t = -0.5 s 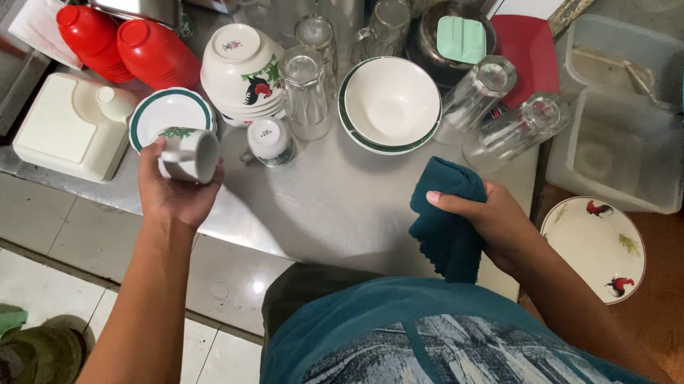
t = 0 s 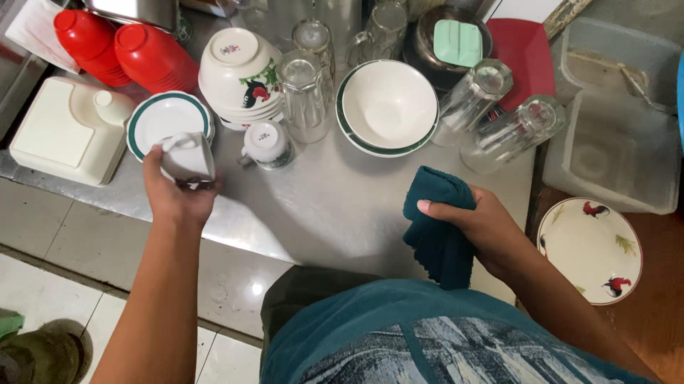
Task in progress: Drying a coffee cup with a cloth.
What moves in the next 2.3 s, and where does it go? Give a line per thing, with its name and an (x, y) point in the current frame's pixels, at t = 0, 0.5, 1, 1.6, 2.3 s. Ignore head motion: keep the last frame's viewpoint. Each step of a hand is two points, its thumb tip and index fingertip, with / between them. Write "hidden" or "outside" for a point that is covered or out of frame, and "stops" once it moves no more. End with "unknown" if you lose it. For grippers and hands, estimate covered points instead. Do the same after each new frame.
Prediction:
white coffee cup with green print: (187, 157) (201, 128) (226, 137) (234, 146) (233, 147)
left hand: (155, 147)/(175, 144) (204, 126)/(188, 110) (228, 158)/(217, 114) (227, 164)/(232, 118) (236, 165)/(230, 119)
right hand: (423, 209)/(425, 205) (425, 213)/(423, 210) (423, 216)/(424, 212) (422, 221)/(424, 212) (418, 222)/(422, 212)

